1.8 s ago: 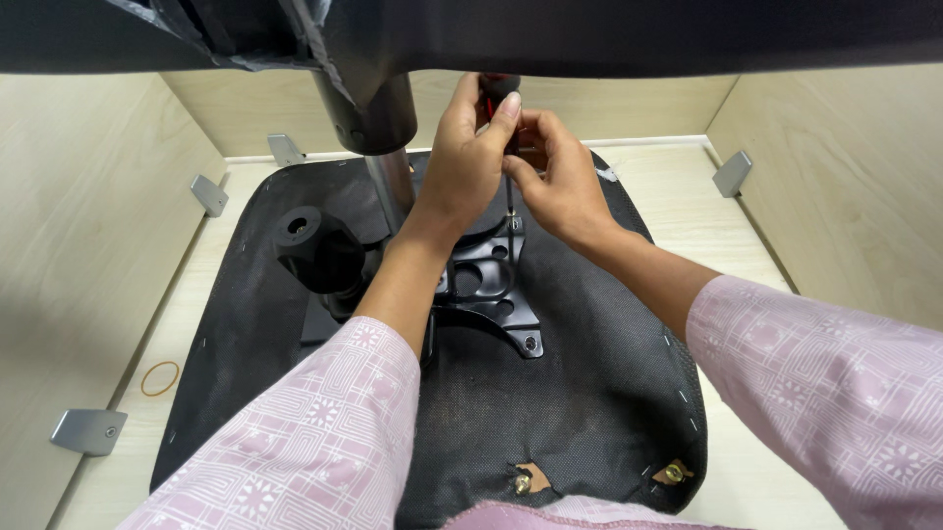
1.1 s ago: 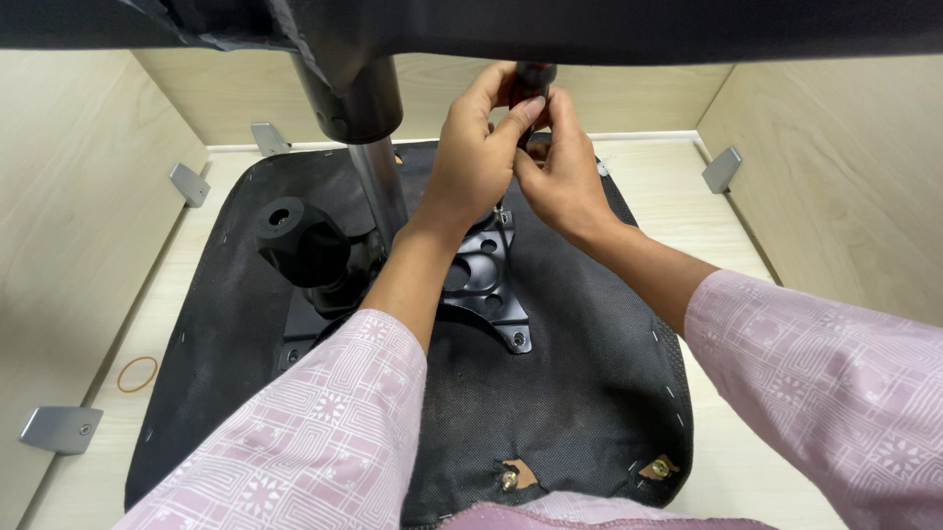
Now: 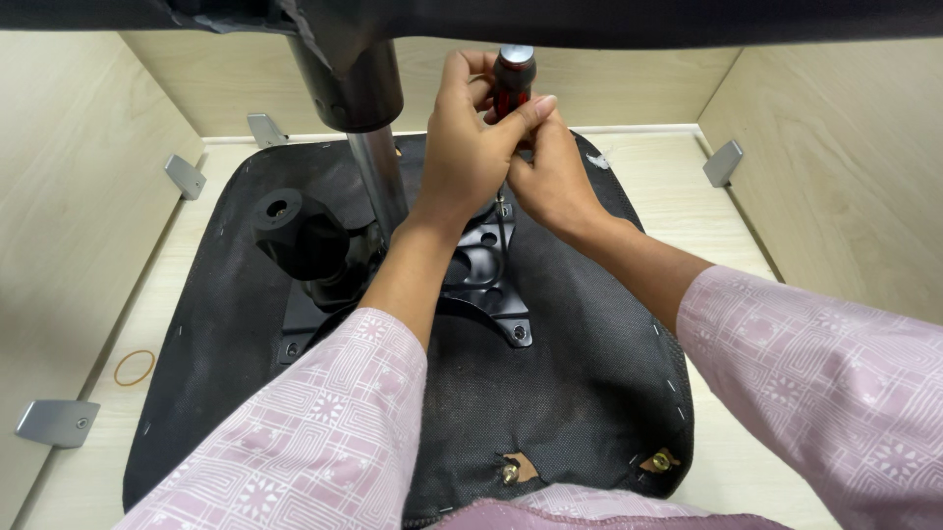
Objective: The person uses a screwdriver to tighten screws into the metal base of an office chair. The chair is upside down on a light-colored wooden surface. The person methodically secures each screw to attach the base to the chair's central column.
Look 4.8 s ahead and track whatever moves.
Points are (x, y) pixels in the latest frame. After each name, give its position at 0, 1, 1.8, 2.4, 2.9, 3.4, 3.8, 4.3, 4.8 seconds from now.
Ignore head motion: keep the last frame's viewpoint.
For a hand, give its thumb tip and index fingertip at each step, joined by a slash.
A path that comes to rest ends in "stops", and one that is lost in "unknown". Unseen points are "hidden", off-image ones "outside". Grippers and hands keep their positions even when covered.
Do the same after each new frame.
left hand: (544, 101)/(511, 74) (531, 89)/(486, 77) (541, 89)/(537, 64) (542, 87)/(537, 61) (536, 74)/(529, 70) (548, 78)/(536, 57) (548, 90)/(516, 63) (548, 86)/(517, 57) (551, 76)/(553, 75)
right hand: (498, 146)/(499, 117) (497, 136)/(501, 116) (518, 134)/(516, 112) (517, 132)/(515, 99) (513, 132)/(506, 97) (515, 120)/(517, 94) (507, 123)/(520, 83) (517, 129)/(517, 81) (516, 129)/(520, 97)

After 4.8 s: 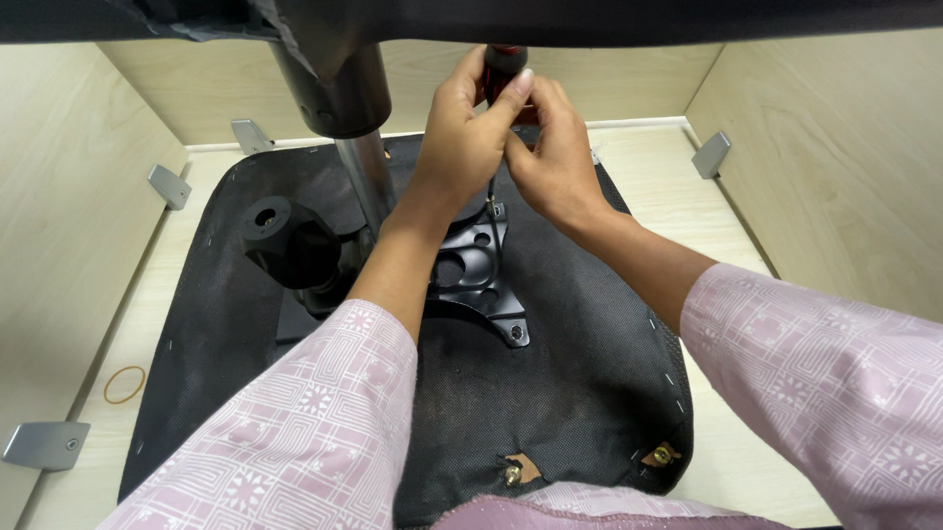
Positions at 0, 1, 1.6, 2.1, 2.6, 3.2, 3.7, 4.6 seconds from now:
left hand: (532, 72)/(534, 71) (524, 76)/(532, 54) (517, 70)/(524, 52) (540, 76)/(513, 55) (537, 69)/(507, 52) (531, 71)/(502, 51) (530, 69)/(540, 59) (532, 71)/(531, 45)
right hand: (499, 127)/(502, 94) (502, 116)/(506, 72) (501, 115)/(503, 76) (503, 117)/(501, 75) (498, 111)/(511, 61) (506, 114)/(510, 62) (502, 113)/(506, 62) (513, 111)/(525, 58)

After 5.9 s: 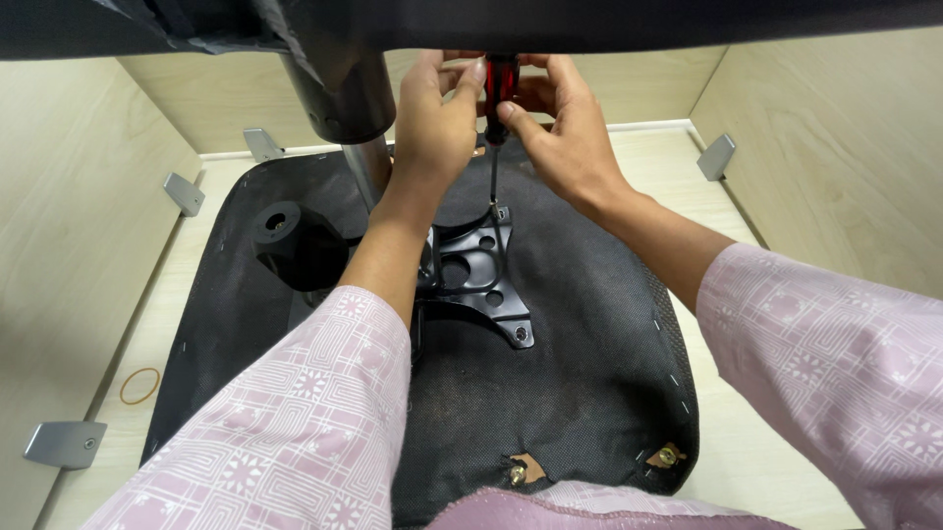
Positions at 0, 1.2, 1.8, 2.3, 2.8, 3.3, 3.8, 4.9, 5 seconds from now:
red and black screwdriver: (498, 118) (473, 107) (473, 116) (472, 177) (411, 258) (302, 287) (297, 297) (48, 320) (35, 302)
metal screw: (494, 205) (489, 211) (520, 177) (579, 201) (455, 308) (415, 369) (401, 350) (309, 356) (309, 356)
left hand: (480, 52)/(488, 36) (510, 86)/(482, 65) (497, 80)/(492, 78) (474, 111)/(499, 139) (419, 187)/(447, 183) (253, 209)/(307, 213) (256, 217)/(299, 215) outside/(29, 235) outside/(23, 221)
right hand: (499, 106)/(507, 55) (484, 220)/(493, 211) (528, 171)/(529, 167) (584, 210)/(583, 201) (467, 322)/(463, 305) (419, 381)/(415, 366) (415, 368)/(422, 329) (470, 284)/(477, 260) (467, 294)/(475, 270)

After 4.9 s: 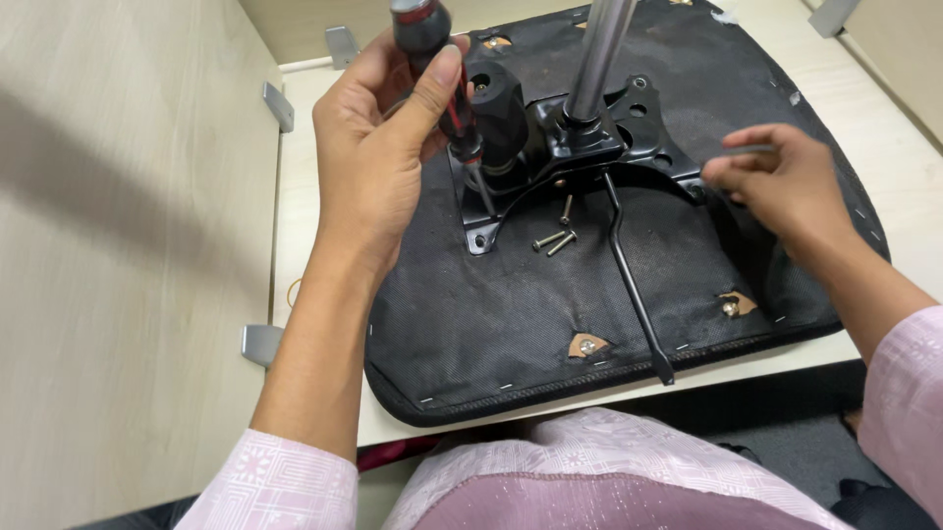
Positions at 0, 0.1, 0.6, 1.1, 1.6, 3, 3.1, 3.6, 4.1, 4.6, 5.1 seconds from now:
red and black screwdriver: (454, 118) (437, 101) (394, 41) (412, 26) (429, 24) outside outside outside outside outside outside
metal screw: hidden hidden (444, 135) (444, 135) (438, 126) (450, 113) (447, 109) (457, 107) (453, 116) (452, 117) (451, 126)
left hand: (447, 60)/(448, 28) (433, 41)/(436, 17) outside outside (441, 4)/outside (419, 6)/outside outside (420, 14)/outside (435, 7)/outside (432, 10)/outside (448, 5)/outside
right hand: (717, 176)/(730, 150) (709, 187)/(719, 163) (620, 55)/(617, 54) (569, 167)/(606, 181) outside outside outside outside outside outside outside

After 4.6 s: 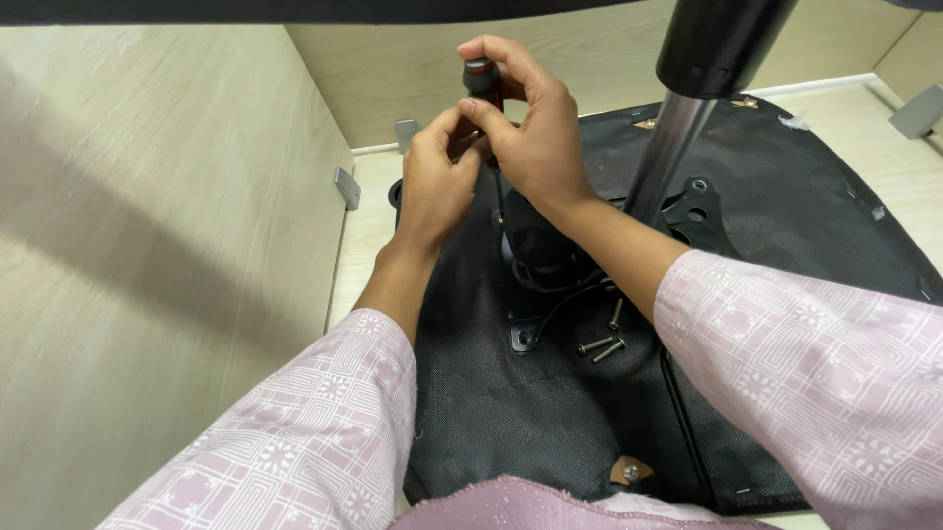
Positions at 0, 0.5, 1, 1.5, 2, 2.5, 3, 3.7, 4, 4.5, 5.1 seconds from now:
left hand: (483, 136)/(491, 106) (492, 125)/(474, 110) (484, 129)/(478, 109) (480, 139)/(487, 106) (492, 131)/(494, 95) (510, 124)/(517, 113) (515, 137)/(519, 109) (506, 133)/(505, 104) (507, 124)/(520, 90) (520, 125)/(481, 108) (499, 128)/(487, 76)
right hand: (460, 103)/(463, 53) (470, 108)/(473, 55) (474, 106)/(482, 51) (468, 113)/(482, 53) (489, 117)/(486, 41) (490, 104)/(504, 39) (484, 95)/(507, 40) (486, 95)/(491, 38) (510, 101)/(492, 43) (482, 122)/(477, 42) (510, 100)/(480, 40)

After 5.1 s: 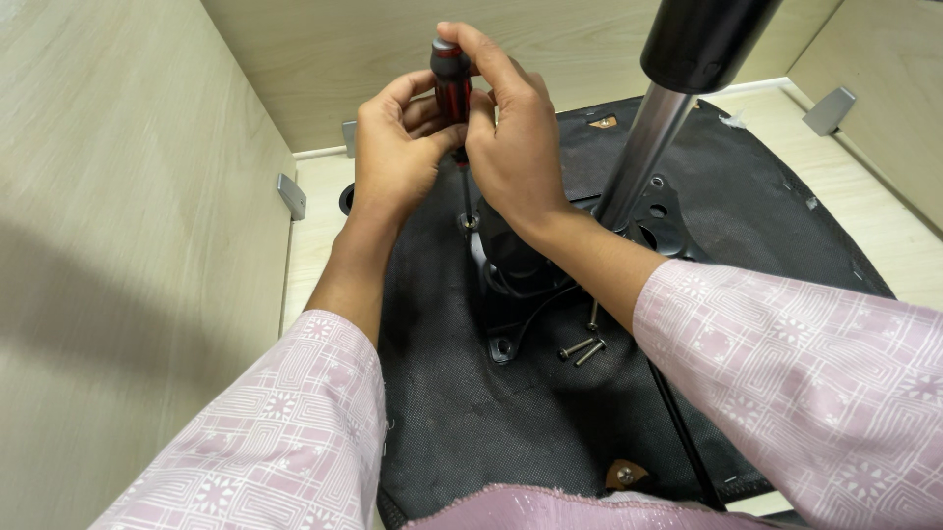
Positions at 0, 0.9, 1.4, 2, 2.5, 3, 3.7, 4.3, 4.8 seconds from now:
red and black screwdriver: (455, 115) (466, 111) (477, 109) (462, 110) (467, 113) (457, 112) (469, 104) (472, 102) (462, 105)
left hand: (467, 125)/(451, 71) (472, 134)/(439, 118) (480, 131)/(465, 71) (482, 120)/(462, 99) (474, 134)/(442, 74) (476, 120)/(452, 119) (477, 120)/(458, 117) (482, 124)/(466, 105) (473, 116)/(450, 66)
right hand: (479, 95)/(447, 30) (449, 103)/(459, 38) (475, 110)/(473, 29) (451, 114)/(453, 40) (456, 120)/(469, 39) (441, 107)/(457, 39) (431, 104)/(458, 27) (466, 102)/(478, 15) (429, 100)/(450, 28)

